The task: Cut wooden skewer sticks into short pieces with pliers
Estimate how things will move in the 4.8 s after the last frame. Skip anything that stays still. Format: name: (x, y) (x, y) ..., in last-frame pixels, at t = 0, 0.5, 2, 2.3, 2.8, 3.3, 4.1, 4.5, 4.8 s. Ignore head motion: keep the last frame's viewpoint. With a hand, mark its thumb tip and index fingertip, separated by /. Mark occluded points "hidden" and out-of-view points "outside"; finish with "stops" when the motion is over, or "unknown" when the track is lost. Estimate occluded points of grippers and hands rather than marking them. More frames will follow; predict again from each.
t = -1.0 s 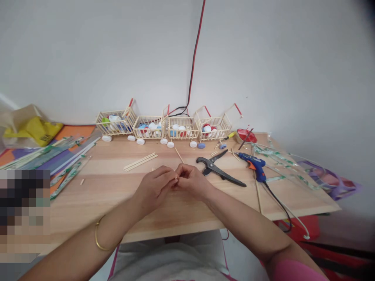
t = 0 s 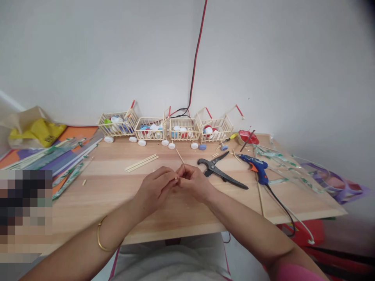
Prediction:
short wooden stick piece: (176, 179) (173, 174) (154, 157) (166, 163) (171, 164) (177, 168) hidden hidden hidden
left hand: (174, 181)/(180, 180) (171, 177)/(176, 176) (158, 155)/(157, 158) (166, 161)/(166, 161) (173, 170)/(174, 168) (176, 173)/(179, 170) (177, 190)/(177, 172) stops
right hand: (174, 181)/(178, 180) (174, 178)/(174, 177) (172, 208)/(174, 206) (171, 230)/(176, 227) (177, 174)/(179, 174) (179, 166)/(179, 166) (183, 172)/(181, 173) (183, 172)/(181, 172) (186, 168)/(182, 167)

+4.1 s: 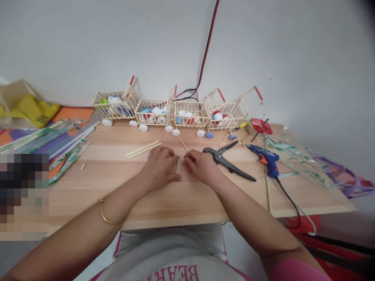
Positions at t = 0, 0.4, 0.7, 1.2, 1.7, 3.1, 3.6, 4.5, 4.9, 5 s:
bunch of short wooden stick pieces: (175, 166) (175, 166) (175, 166) (175, 166) (175, 166) (170, 165) (170, 165) (165, 164) stops
left hand: (181, 179)/(180, 161) (181, 177)/(182, 163) (182, 179)/(182, 160) (165, 148)/(170, 144) (159, 155)/(160, 147) (163, 168)/(165, 165) (161, 167)/(164, 165) (156, 172)/(162, 152) (154, 170)/(161, 164) (154, 170)/(159, 167)
right hand: (187, 160)/(185, 162) (187, 160)/(184, 160) (191, 156)/(187, 155) (179, 177)/(181, 159) (176, 178)/(177, 159) (179, 169)/(178, 168) (180, 170)/(179, 168) (178, 177)/(176, 161) (175, 178)/(174, 161) (175, 178)/(174, 162)

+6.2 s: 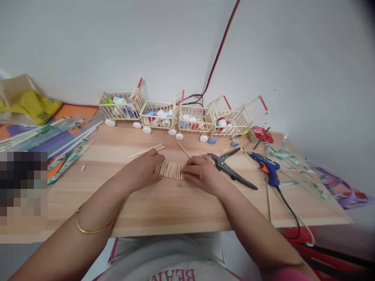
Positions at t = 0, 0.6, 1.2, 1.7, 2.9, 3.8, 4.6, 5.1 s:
right hand: (185, 175)/(181, 174) (183, 177)/(178, 175) (180, 180)/(174, 174) (176, 183)/(170, 175) (167, 191)/(162, 175) (167, 191)/(163, 175) (184, 180)/(184, 159) (173, 181)/(173, 168)

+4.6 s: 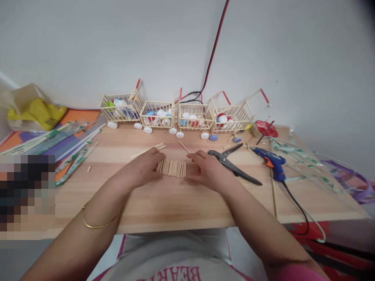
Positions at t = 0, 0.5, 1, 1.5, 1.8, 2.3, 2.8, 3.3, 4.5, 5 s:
long wooden skewer: (184, 148) (184, 148) (184, 148) (187, 150) (188, 152) (190, 154) (194, 157) (203, 169) (186, 156) (185, 165)
short wooden stick piece: hidden hidden (159, 148) hidden hidden hidden hidden hidden (171, 155) (171, 153)
bunch of short wooden stick pieces: (172, 169) (172, 167) (169, 168) (155, 163) (155, 158) (158, 154) stops
bunch of medium-length wooden sticks: (148, 151) (148, 151) (151, 150) (154, 150) (151, 149) (158, 142) stops
left hand: (159, 173)/(164, 166) (165, 171)/(170, 167) (158, 157)/(163, 147) (146, 154)/(146, 157) (150, 149)/(150, 152) (165, 162)/(163, 160) (165, 153)/(165, 154) (168, 154)/(167, 156) (170, 149)/(171, 149) (171, 149)/(170, 148)
right hand: (186, 178)/(185, 157) (174, 179)/(174, 166) (182, 173)/(173, 159) (162, 165)/(158, 162) (166, 159)/(158, 148) (195, 161)/(197, 161) (202, 163)/(202, 164) (211, 156)/(210, 159) (191, 162)/(191, 162) (189, 170)/(183, 163)

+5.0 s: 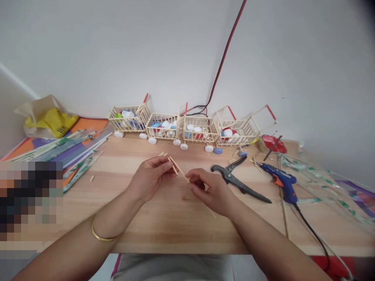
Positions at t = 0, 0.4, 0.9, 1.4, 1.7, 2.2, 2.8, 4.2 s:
long wooden skewer: (189, 181) (189, 186) (207, 195) (211, 185) (197, 152) (192, 179) (194, 180) (204, 160)
short wooden stick piece: (175, 168) (175, 169) (176, 169) (181, 172) (188, 181) hidden hidden (190, 180)
left hand: (175, 164)/(174, 162) (175, 164)/(174, 164) (174, 164)/(173, 166) (181, 172)/(180, 171) (190, 183)/(192, 183) (185, 185)/(185, 187) (186, 186)/(185, 189) (188, 186)/(191, 189)
right hand: (192, 186)/(186, 179) (190, 190)/(185, 181) (188, 182)/(188, 174) (187, 176)/(190, 173) (189, 177)/(189, 174) (185, 188)/(184, 186) (186, 187)/(185, 187) (190, 181)/(191, 182)

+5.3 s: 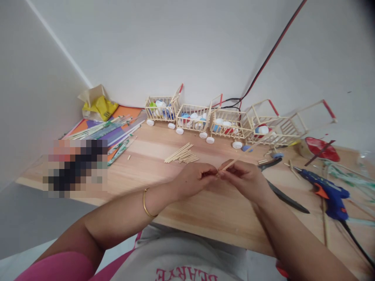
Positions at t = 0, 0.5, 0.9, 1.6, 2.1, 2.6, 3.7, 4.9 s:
long wooden skewer: (243, 154) (229, 159) (232, 152) (220, 146) (216, 144) (228, 139) (229, 144) (235, 140)
left hand: (217, 179)/(219, 179) (212, 173)/(218, 171) (221, 178)/(222, 179) (221, 172)/(219, 174) (219, 172)/(217, 174) (218, 170)/(217, 174) (213, 178)/(229, 165) (223, 172)/(223, 170)
right hand: (219, 173)/(219, 173) (216, 173)/(215, 175) (220, 171)/(220, 175) (216, 180)/(216, 161) (213, 178)/(215, 165) (220, 171)/(216, 165) (222, 169)/(218, 170) (220, 165)/(220, 167)

